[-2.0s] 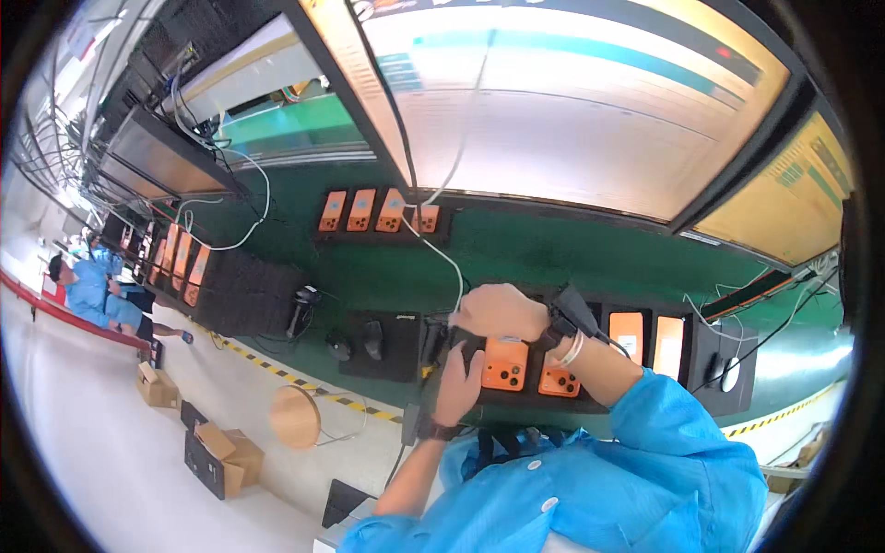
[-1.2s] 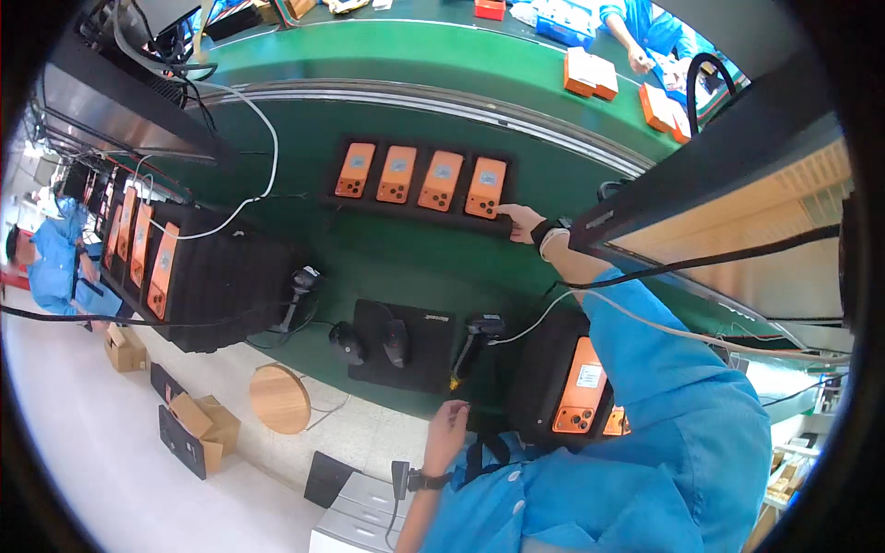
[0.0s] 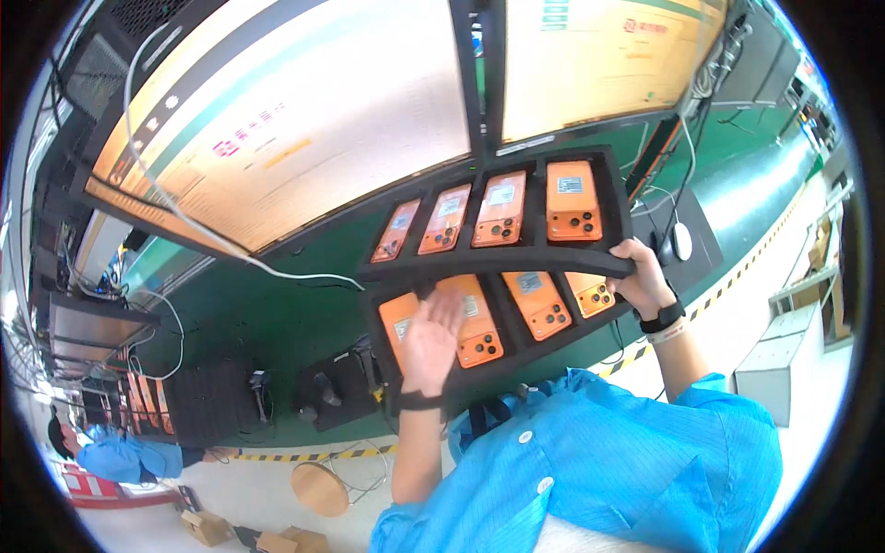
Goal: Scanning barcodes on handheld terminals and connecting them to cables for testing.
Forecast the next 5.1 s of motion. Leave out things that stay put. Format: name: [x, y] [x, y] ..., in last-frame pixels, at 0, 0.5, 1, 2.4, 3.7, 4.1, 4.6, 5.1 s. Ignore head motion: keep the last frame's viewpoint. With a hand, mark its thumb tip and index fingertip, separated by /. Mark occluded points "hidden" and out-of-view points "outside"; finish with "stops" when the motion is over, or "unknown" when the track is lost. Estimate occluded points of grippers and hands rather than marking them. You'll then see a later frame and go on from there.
black foam tray of orange phones: [484, 218] [518, 300] [496, 308] stops
orange phone with barcode label: [573, 202] [612, 269] [572, 274] [572, 274] [593, 267] [599, 278] [604, 283] [585, 258]
orange phone with barcode label: [396, 231] [388, 335] [399, 347] stops
black barcode scanner: hidden hidden [605, 268] [636, 262] [645, 234] hidden hidden hidden
white charging cable: [631, 193] [631, 193] [631, 193] [631, 193] [628, 274] [674, 301] [650, 310] [576, 212]
left hand: [422, 305]/[439, 289] [358, 396]/[351, 368] [396, 323]/[391, 309] [547, 257]/[532, 220] [593, 261]/[590, 250] [610, 277]/[606, 262] [607, 279]/[605, 266] [392, 330]/[401, 323]
right hand: [618, 247]/[604, 243] [655, 321]/[637, 286] [601, 279]/[610, 273] [635, 290]/[632, 286] [636, 196]/[623, 190] [633, 235]/[622, 227] [620, 247]/[610, 236] [574, 218]/[576, 188]

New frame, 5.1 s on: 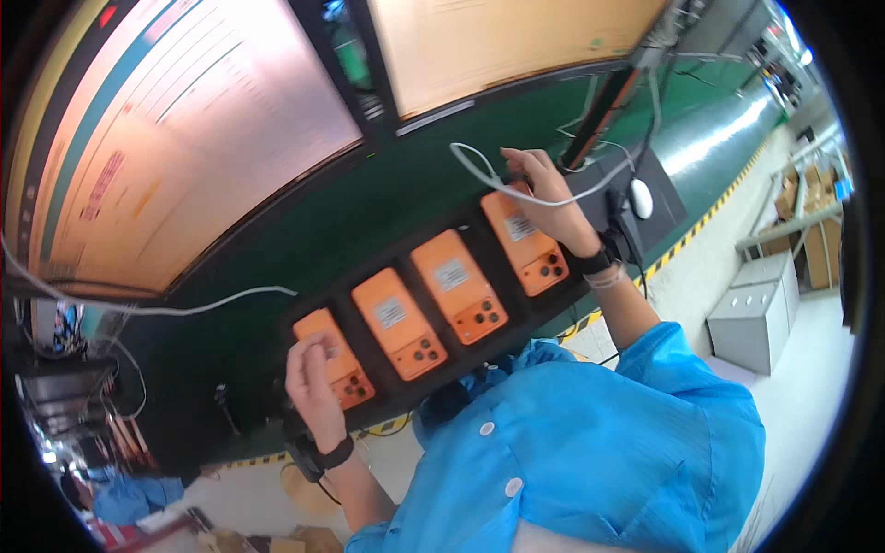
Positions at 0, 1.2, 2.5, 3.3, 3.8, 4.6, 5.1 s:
orange phone with barcode label: [336, 359] [336, 359] [336, 359] [336, 359] [336, 359] [340, 371] [341, 391]
black barcode scanner with yellow tip: hidden hidden [316, 380] [272, 363] [344, 356] [340, 357] [336, 357]
white charging cable: [505, 188] [470, 187] stops
white charging cable: [221, 301] [213, 386] [363, 342] [354, 348] [343, 330] [303, 336] [277, 363]
left hand: [317, 350]/[326, 339] [246, 386]/[272, 381] [327, 395]/[326, 388] [288, 381]/[292, 383] [364, 353]/[353, 352] [320, 355]/[314, 344] [331, 387]/[312, 359]
right hand: [506, 193]/[504, 158] [228, 384]/[203, 354] [345, 337]/[357, 319] [343, 338]/[350, 317] [332, 368]/[337, 327] [361, 355]/[365, 343] [301, 377]/[293, 365]

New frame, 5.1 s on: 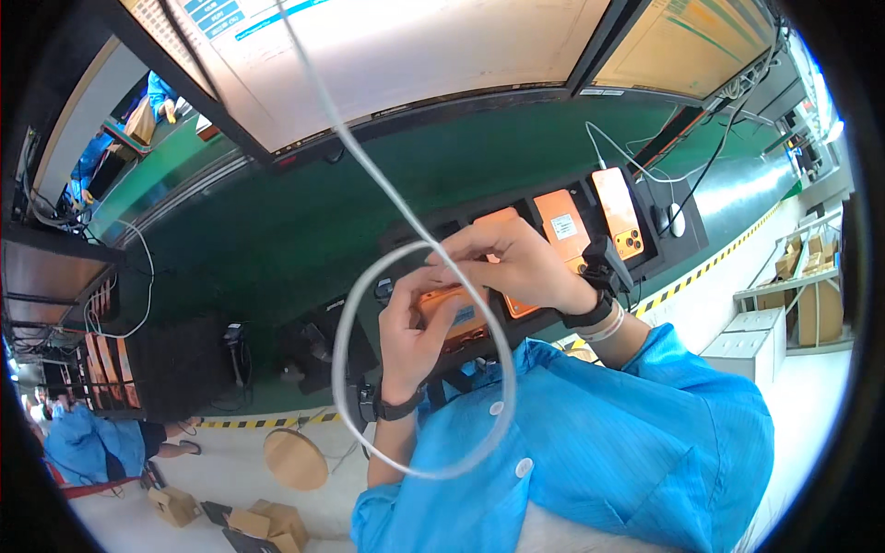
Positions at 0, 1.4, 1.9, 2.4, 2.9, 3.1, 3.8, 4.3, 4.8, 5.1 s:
orange phone with barcode label: [454, 314] [438, 278] stops
white charging cable: [436, 249] [476, 220] [342, 247] stops
left hand: [458, 301]/[440, 269] [416, 362]/[418, 354] [318, 486]/[327, 484] outside outside [356, 539]/[362, 535] outside/[215, 551] outside outside outside
right hand: [453, 273]/[438, 261] [430, 210]/[425, 185] [457, 495]/[432, 492] outside outside [370, 474]/[373, 467] [171, 488]/[172, 484] [355, 461]/[357, 464] [426, 540]/[431, 535] [413, 539]/[418, 534]

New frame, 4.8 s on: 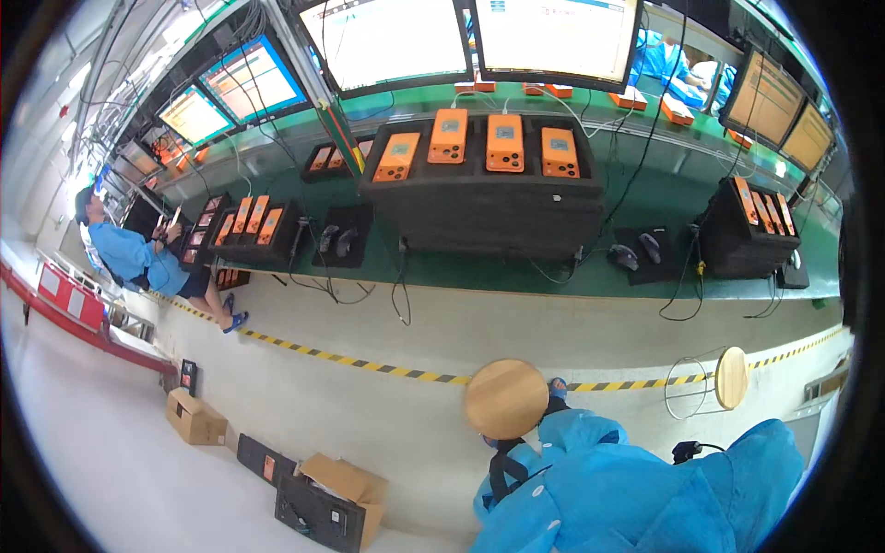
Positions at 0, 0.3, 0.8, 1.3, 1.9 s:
left hand: [415, 510]/[419, 512] [410, 512]/[414, 513] [412, 523]/[415, 522] [318, 389]/[323, 392] [427, 149]/[436, 151]
right hand: [652, 478]/[647, 480] [638, 479]/[633, 480] [633, 472]/[629, 473] [586, 289]/[594, 293] [481, 173]/[477, 180]

